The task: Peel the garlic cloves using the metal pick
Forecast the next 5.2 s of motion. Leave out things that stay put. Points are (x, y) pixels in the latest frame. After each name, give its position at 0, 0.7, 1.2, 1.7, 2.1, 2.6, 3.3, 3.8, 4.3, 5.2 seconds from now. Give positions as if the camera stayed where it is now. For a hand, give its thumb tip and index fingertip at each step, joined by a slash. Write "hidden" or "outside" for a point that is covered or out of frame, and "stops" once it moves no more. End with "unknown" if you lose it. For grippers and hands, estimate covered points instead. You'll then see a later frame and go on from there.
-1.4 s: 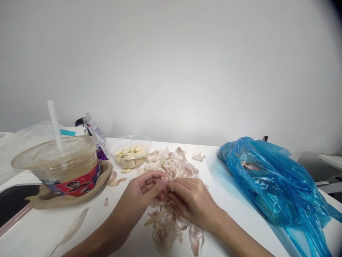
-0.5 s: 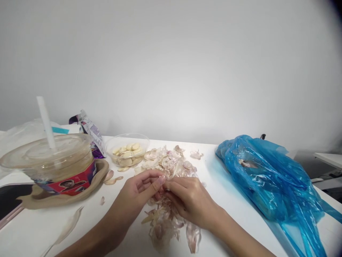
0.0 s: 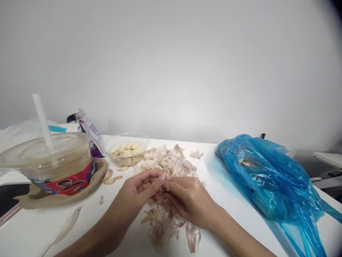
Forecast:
small garlic clove: (161, 178) (161, 178) (162, 179) (163, 178) (161, 177) (160, 177) (159, 179) (162, 181) (162, 186) (164, 185)
metal pick: hidden hidden hidden hidden hidden hidden (182, 183) (197, 177) (194, 182) (193, 191)
left hand: (163, 179)/(167, 179) (163, 179)/(167, 179) (165, 181)/(167, 180) (164, 180)/(168, 179) (164, 177)/(168, 180) (163, 177)/(165, 177) (161, 178)/(164, 173) (163, 182)/(165, 177) (167, 186)/(168, 181) (166, 186)/(169, 182)
right hand: (165, 196)/(161, 195) (165, 196)/(161, 197) (164, 197)/(162, 199) (164, 197)/(161, 199) (165, 195)/(163, 197) (167, 194)/(163, 196) (179, 184)/(169, 178) (185, 180)/(181, 176) (183, 186)/(176, 181) (179, 193)/(171, 190)

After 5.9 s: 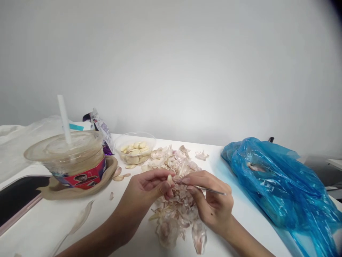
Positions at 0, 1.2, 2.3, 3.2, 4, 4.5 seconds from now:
metal pick: (203, 188) (199, 190) (193, 192) (189, 193) (189, 193) hidden
right hand: (191, 188)/(184, 183) (188, 190)/(179, 192) (184, 189)/(176, 188) (183, 191)/(171, 187) (182, 191)/(172, 188) (181, 189)/(171, 188)

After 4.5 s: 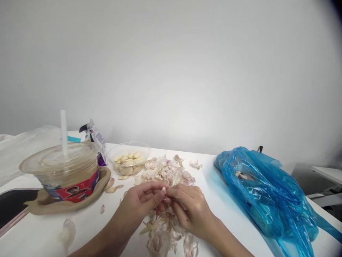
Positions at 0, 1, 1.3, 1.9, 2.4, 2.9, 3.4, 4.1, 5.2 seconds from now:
small garlic clove: (164, 190) (164, 189) (165, 190) (163, 191) (161, 188) (158, 185) (155, 180) (153, 181) hidden
metal pick: hidden hidden hidden (179, 206) (180, 204) (180, 203) (181, 201) (180, 203) (178, 198)
left hand: (168, 192)/(170, 187) (168, 191)/(170, 188) (167, 192)/(169, 188) (168, 193)/(167, 191) (164, 187)/(165, 188) (160, 184)/(165, 181) (156, 180)/(161, 177) (155, 180)/(159, 177) (164, 191)/(171, 186)

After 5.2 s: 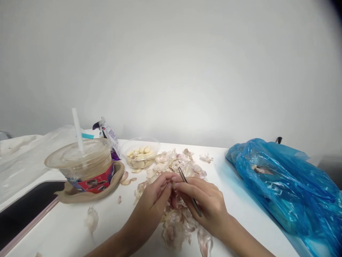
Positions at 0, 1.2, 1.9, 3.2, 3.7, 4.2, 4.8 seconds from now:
small garlic clove: hidden hidden (182, 177) (177, 191) (172, 192) (174, 189) (175, 190)
metal pick: (190, 191) (188, 188) (197, 175) (198, 180) (214, 184) (206, 190) (205, 190)
left hand: (174, 184)/(182, 179) (175, 185)/(177, 176) (175, 186)/(178, 182) (177, 192)/(179, 188) (177, 192)/(177, 191) (177, 191)/(176, 185) (177, 192)/(177, 186)
right hand: (183, 194)/(173, 189) (180, 191)/(175, 186) (188, 178)/(187, 172) (181, 198)/(188, 182) (202, 184)/(194, 174) (190, 193)/(187, 186) (188, 194)/(187, 188)

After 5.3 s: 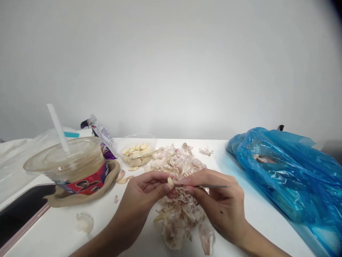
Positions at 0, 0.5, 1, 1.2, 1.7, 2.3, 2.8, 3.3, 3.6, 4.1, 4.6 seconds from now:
small garlic clove: (171, 183) (170, 184) (172, 185) (172, 185) (172, 185) (168, 179) (171, 183) (168, 180) (169, 182) (166, 180) (160, 175)
metal pick: (201, 186) (203, 186) (201, 185) (201, 184) (203, 185) (200, 186) (201, 189) (201, 192) (206, 187) (208, 163) (203, 170)
left hand: (173, 183)/(172, 179) (173, 186)/(174, 180) (173, 186)/(175, 179) (174, 186)/(173, 181) (175, 182)/(173, 180) (172, 179)/(171, 178) (175, 183)/(173, 180) (173, 179)/(171, 178) (173, 181)/(173, 180) (170, 179)/(170, 178) (165, 176)/(165, 167)
right hand: (186, 190)/(181, 186) (186, 190)/(182, 184) (187, 189)/(182, 184) (189, 187)/(182, 185) (189, 189)/(182, 192) (187, 189)/(182, 184) (185, 194)/(179, 190) (186, 196)/(178, 195) (191, 190)/(186, 189) (202, 172)/(198, 186) (199, 178)/(191, 184)

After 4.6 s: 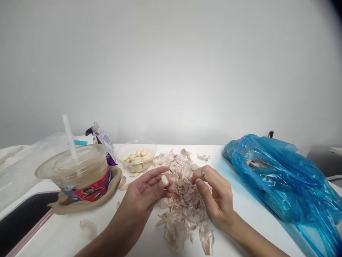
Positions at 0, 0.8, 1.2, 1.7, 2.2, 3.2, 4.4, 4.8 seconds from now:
small garlic clove: (165, 180) (168, 189) (169, 190) (170, 192) (168, 193) (168, 188) (165, 177) (163, 174)
metal pick: (203, 175) (203, 192) (203, 192) (206, 194) (203, 192) (193, 185) (196, 172) (199, 174)
left hand: (169, 181)/(169, 172) (174, 188)/(171, 192) (174, 187)/(172, 192) (175, 190)/(171, 194) (173, 191)/(170, 195) (173, 187)/(170, 188) (170, 177)/(170, 173) (168, 177)/(166, 170)
right hand: (200, 182)/(193, 188) (189, 196)/(182, 192) (190, 198)/(183, 193) (191, 200)/(185, 197) (193, 197)/(185, 195) (189, 187)/(180, 187) (192, 173)/(185, 173) (194, 176)/(187, 174)

